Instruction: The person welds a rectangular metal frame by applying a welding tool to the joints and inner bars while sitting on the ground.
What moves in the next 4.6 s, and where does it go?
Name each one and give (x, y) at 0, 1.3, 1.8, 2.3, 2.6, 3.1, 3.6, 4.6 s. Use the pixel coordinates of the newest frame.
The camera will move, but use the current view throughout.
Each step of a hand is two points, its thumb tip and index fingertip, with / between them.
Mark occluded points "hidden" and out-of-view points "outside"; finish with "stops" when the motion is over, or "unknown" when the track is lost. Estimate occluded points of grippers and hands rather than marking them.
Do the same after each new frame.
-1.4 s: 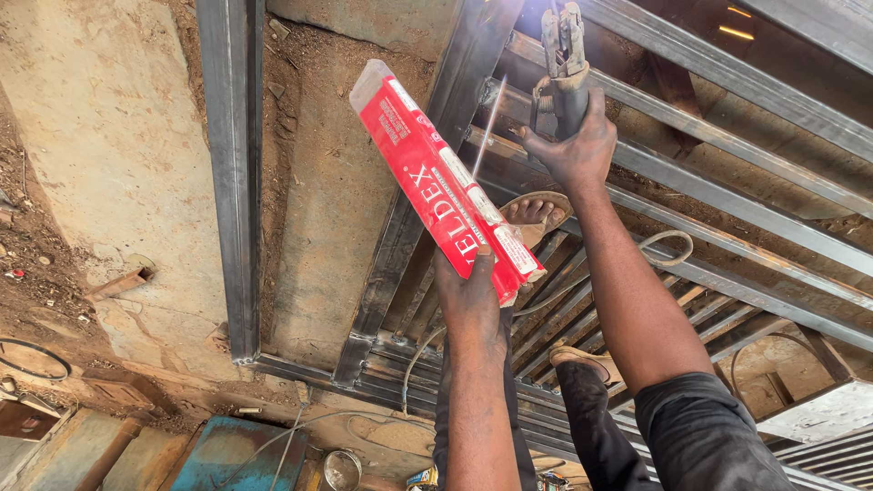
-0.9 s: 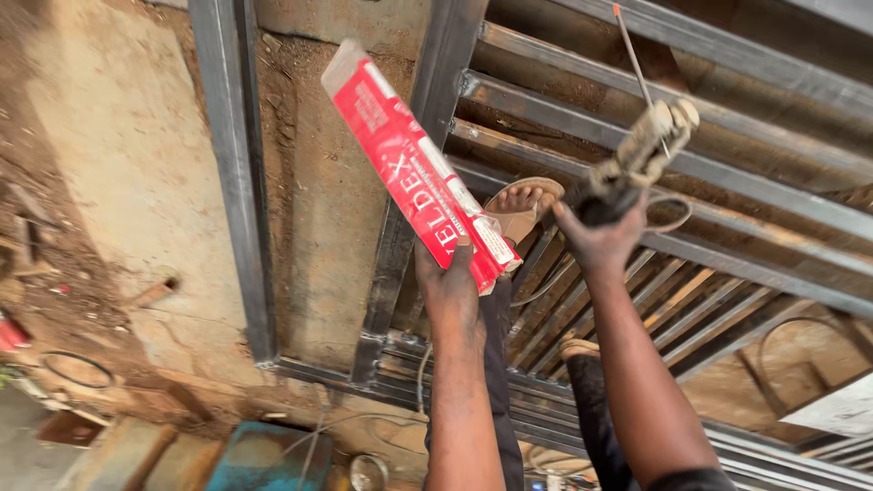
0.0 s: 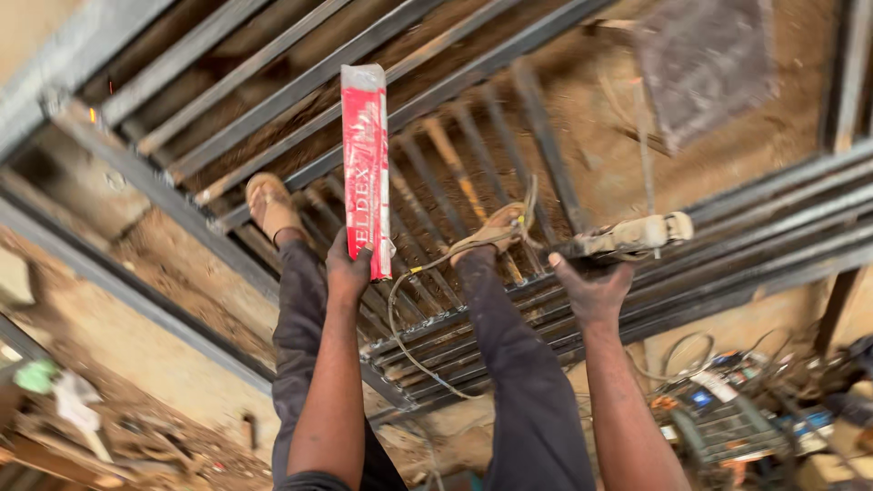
red Weldex electrode box: (366, 170) (524, 59) outside outside stops
welding electrode holder with rod and cable: (621, 243) (834, 291) (768, 306) (625, 336) (603, 365) (537, 353) (550, 291) (505, 131)
left hand: (370, 244)/(356, 226) (555, 126)/(552, 94) outside (563, 239)/(573, 218) (548, 349)/(554, 335) (506, 337)/(519, 323) (507, 328)/(513, 296) (486, 157)/(489, 149)
right hand: (554, 254)/(600, 232) (813, 279)/(803, 273) (746, 292)/(744, 296) (603, 328)/(613, 335) (575, 364)/(602, 377) (516, 353)/(550, 361) (519, 304)/(567, 295) (487, 161)/(521, 150)

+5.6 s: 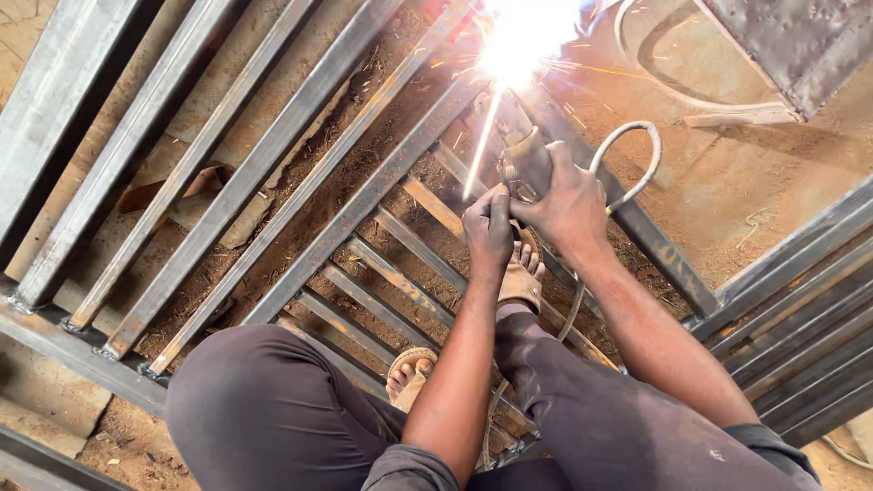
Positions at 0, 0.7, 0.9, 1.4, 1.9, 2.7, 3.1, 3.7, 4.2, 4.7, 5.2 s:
welding electrode holder with rod and cable: (525, 147) (520, 144) (518, 146) (519, 143) (518, 143) (520, 143) (519, 151) (507, 153) stops
right hand: (506, 197)/(550, 152) (506, 196)/(552, 151) (501, 200)/(549, 161) (503, 197)/(548, 158) (502, 199)/(550, 155) (500, 196)/(546, 155) (501, 193)/(544, 158) (495, 207)/(539, 172) (495, 205)/(537, 178) (491, 202)/(534, 167) (494, 196)/(532, 171)

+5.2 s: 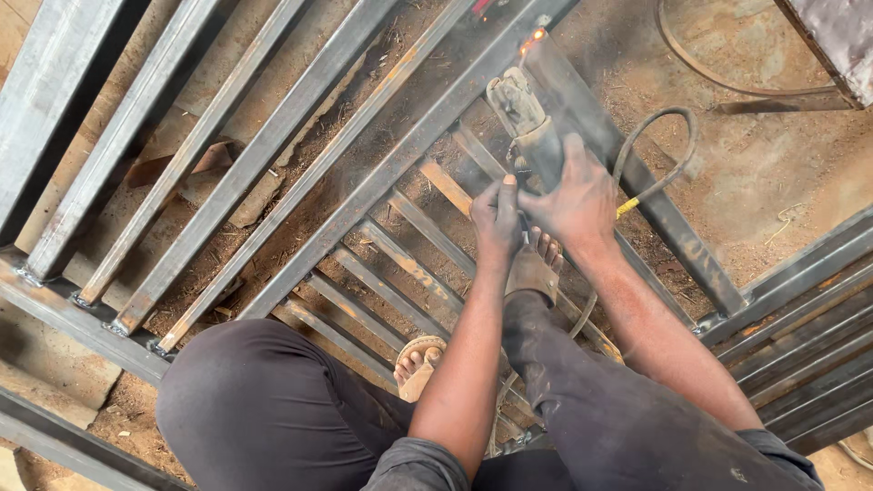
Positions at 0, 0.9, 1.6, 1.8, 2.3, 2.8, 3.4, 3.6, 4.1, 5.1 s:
right hand: (516, 182)/(558, 157) (512, 190)/(562, 158) (513, 187)/(562, 153) (515, 189)/(561, 150) (514, 186)/(562, 155) (515, 188)/(558, 155) (511, 188)/(557, 152) (512, 187)/(539, 155) (515, 177)/(564, 151) (509, 179)/(558, 153)

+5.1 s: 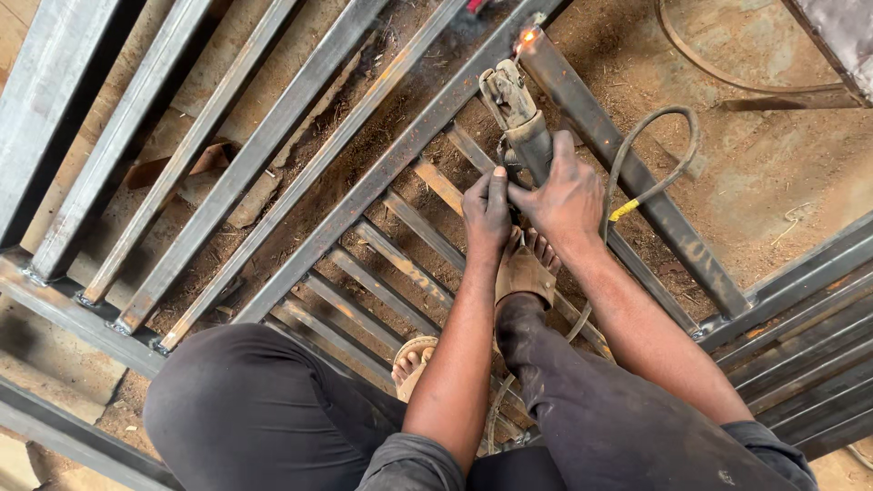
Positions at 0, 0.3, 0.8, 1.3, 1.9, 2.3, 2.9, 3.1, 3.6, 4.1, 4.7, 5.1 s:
welding electrode holder with rod and cable: (522, 125) (524, 126) (517, 129) (522, 128) (522, 134) (520, 132) (507, 147) (513, 155) (760, 303) (773, 451) (734, 391) (719, 380)
left hand: (500, 170)/(511, 178) (500, 168)/(508, 181) (496, 174)/(508, 181) (499, 170)/(509, 185) (496, 176)/(503, 184) (496, 173)/(502, 185) (489, 191)/(498, 181) (491, 199)/(499, 192) (701, 309)/(690, 288) (720, 327)/(713, 316) (685, 389)/(685, 368) (677, 378)/(683, 359)
right hand: (504, 180)/(554, 154) (504, 176)/(553, 150) (506, 183)/(547, 152) (501, 176)/(550, 150) (497, 178)/(548, 153) (498, 179)/(546, 147) (498, 197)/(538, 163) (497, 208)/(543, 175) (680, 318)/(745, 315) (714, 428)/(745, 442) (724, 384)/(726, 383) (702, 369)/(708, 375)

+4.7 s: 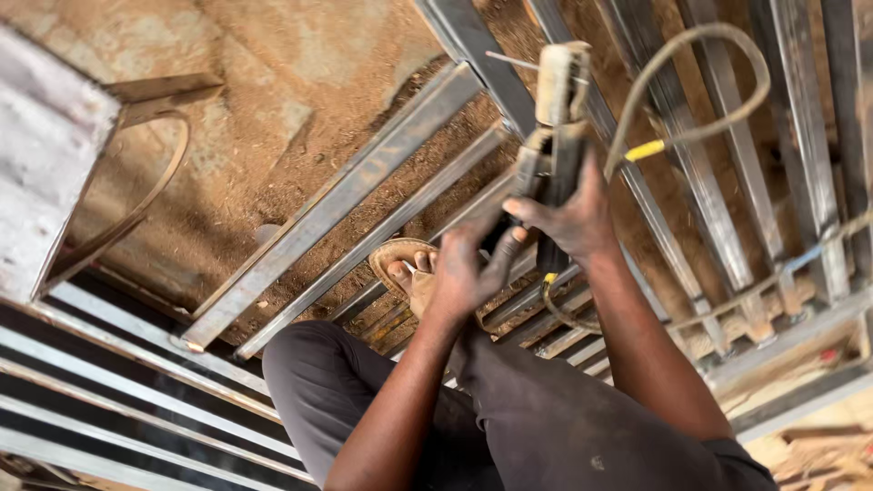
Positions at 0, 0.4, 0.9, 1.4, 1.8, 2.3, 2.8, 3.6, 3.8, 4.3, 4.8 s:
welding electrode holder with rod and cable: (557, 143) (539, 156) (531, 152) (527, 147) (533, 146) (529, 143) (532, 142) (535, 163) (536, 165) (535, 163) (536, 157)
left hand: (522, 233)/(513, 198) (506, 240)/(496, 208) (499, 236)/(488, 204) (495, 232)/(487, 196) (496, 229)/(489, 195) (496, 227)/(488, 194) (494, 228)/(487, 195) (500, 243)/(493, 211) (501, 243)/(496, 218) (500, 241)/(494, 213) (496, 239)/(491, 208)
right hand: (513, 206)/(548, 144) (499, 211)/(542, 147) (492, 208)/(541, 135) (486, 202)/(531, 145) (487, 200)/(533, 144) (486, 197)/(528, 145) (484, 202)/(538, 138) (493, 214)/(537, 170) (492, 217)/(535, 173) (493, 213)/(539, 164) (493, 213)/(537, 155)

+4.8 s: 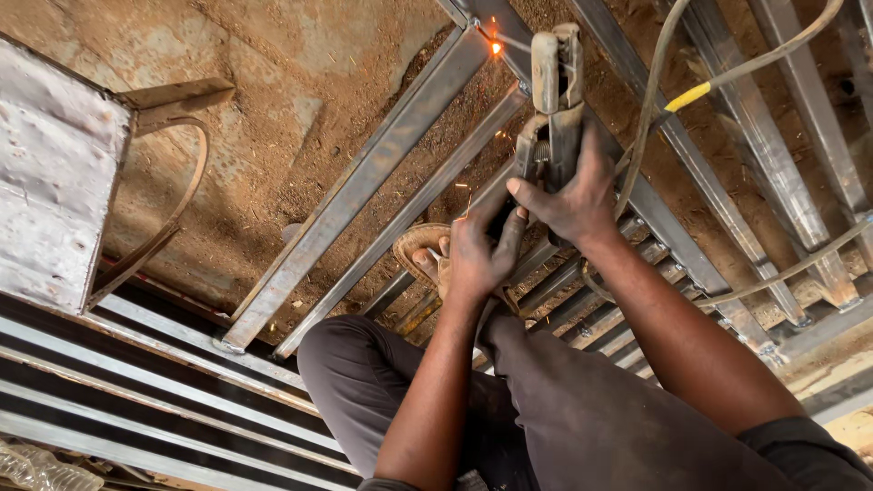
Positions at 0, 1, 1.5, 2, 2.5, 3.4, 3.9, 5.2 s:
welding electrode holder with rod and cable: (557, 120) (538, 103) (553, 124) (548, 122) (557, 130) (560, 125) (539, 109) (529, 101)
left hand: (521, 215)/(512, 182) (508, 198)/(499, 166) (518, 217)/(511, 187) (520, 212)/(514, 188) (517, 216)/(510, 185) (519, 214)/(511, 180) (511, 202)/(499, 173) (503, 192)/(498, 164)
right hand: (514, 187)/(558, 118) (500, 168)/(541, 102) (510, 186)/(552, 126) (510, 184)/(552, 135) (512, 188)/(555, 124) (514, 184)/(560, 118) (497, 173)/(541, 105) (490, 162)/(531, 97)

